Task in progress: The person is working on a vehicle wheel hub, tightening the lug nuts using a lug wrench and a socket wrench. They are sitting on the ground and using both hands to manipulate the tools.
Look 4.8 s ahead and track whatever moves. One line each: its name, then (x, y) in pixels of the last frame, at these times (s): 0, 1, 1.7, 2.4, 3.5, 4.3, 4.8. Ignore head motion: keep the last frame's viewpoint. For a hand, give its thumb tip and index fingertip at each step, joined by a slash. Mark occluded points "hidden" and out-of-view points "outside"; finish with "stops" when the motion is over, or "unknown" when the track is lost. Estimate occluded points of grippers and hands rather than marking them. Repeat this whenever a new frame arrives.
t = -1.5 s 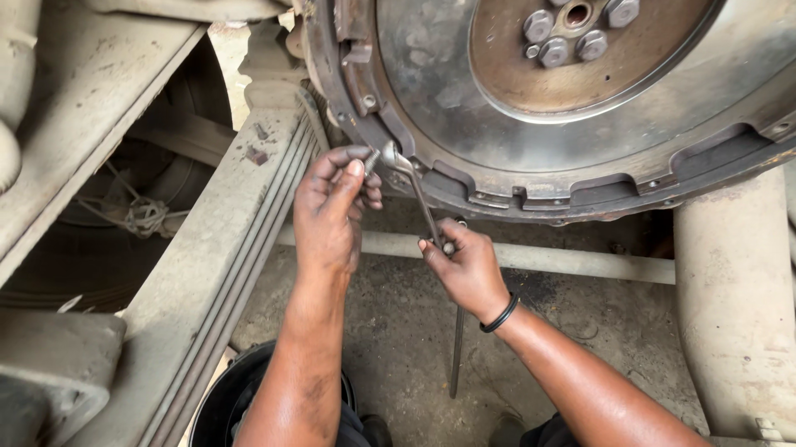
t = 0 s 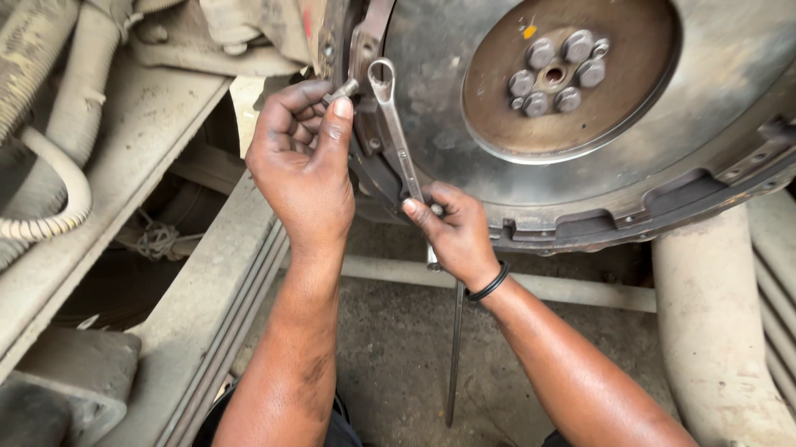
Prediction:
long steel ring spanner: (404, 159) (403, 65) (392, 60) hidden hidden hidden hidden
short steel bolt: (343, 91) outside hidden hidden hidden hidden hidden
short steel bolt: (437, 209) (414, 124) (400, 115) (388, 105) (390, 111) (390, 109) hidden
left hand: (347, 103)/(329, 89) outside outside outside unknown
right hand: (405, 206)/(413, 202) (382, 107)/(387, 130) (367, 95)/(366, 113) (358, 92)/(350, 95) (361, 99)/(355, 103) stops

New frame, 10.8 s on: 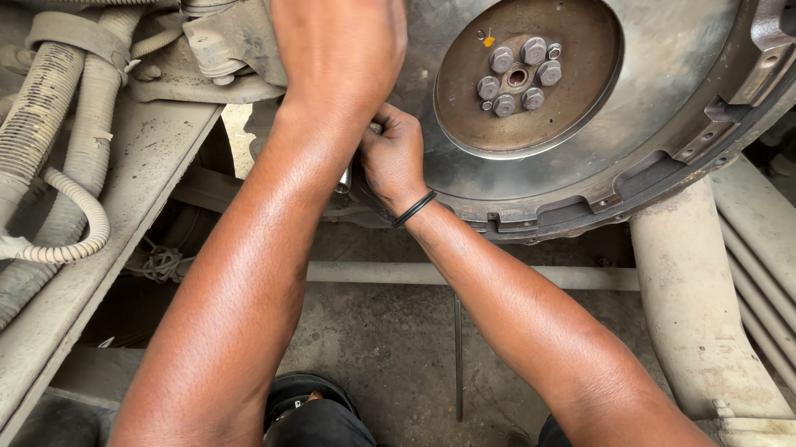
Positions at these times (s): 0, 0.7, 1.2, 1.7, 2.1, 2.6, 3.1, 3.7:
long steel ring spanner: (364, 84) (363, 86) (357, 88) (361, 96) (361, 112) stops
short steel bolt: (374, 127) (375, 127) (372, 126) (373, 185) (373, 225) (341, 197) (334, 191) (338, 190)
right hand: (349, 118)/(343, 119) (350, 115)/(346, 113) (337, 115)/(357, 132) (364, 135)/(379, 150) (371, 234)/(366, 213) (338, 205)/(345, 201) (332, 207)/(333, 194) (337, 207)/(337, 192)

